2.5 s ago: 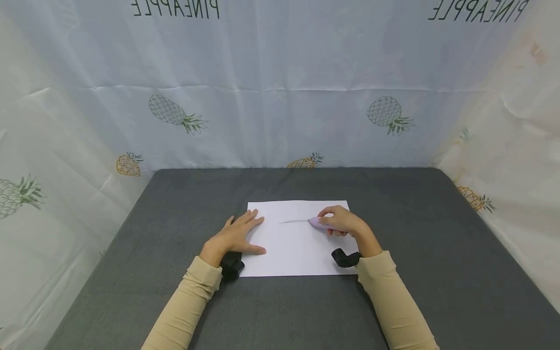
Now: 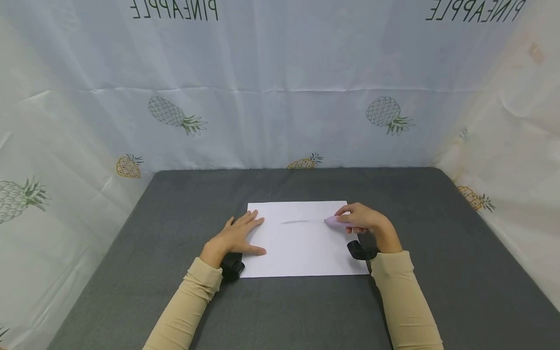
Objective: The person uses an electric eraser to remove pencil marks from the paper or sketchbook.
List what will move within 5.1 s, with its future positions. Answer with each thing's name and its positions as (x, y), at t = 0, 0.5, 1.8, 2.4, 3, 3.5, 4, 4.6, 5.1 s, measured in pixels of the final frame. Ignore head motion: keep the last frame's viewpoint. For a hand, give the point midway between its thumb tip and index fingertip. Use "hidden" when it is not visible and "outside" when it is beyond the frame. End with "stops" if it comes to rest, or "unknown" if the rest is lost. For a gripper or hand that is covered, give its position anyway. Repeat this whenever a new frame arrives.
light purple electric eraser: (339, 223) (324, 224) stops
right hand: (337, 220) (322, 221) (320, 224) stops

